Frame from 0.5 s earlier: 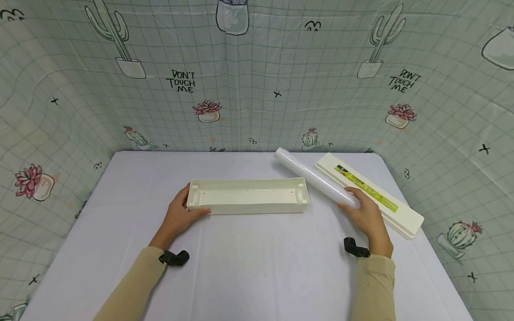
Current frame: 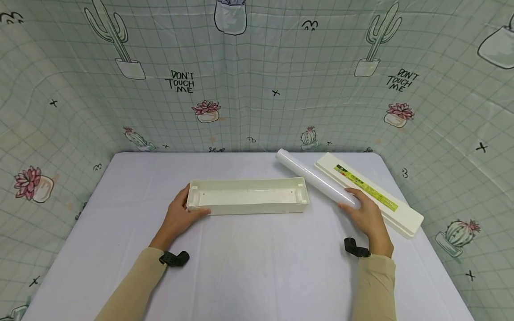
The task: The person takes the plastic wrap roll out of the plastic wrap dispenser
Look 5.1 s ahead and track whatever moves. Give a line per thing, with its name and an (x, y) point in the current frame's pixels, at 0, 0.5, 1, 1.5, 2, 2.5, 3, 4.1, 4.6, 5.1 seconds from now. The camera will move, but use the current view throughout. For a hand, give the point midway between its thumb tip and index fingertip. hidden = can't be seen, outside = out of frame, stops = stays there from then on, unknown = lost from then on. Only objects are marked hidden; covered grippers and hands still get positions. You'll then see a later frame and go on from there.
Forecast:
white plastic wrap roll: (319, 179) (319, 181) (319, 183) (317, 184) (317, 184) (319, 185) (322, 185) (329, 183) stops

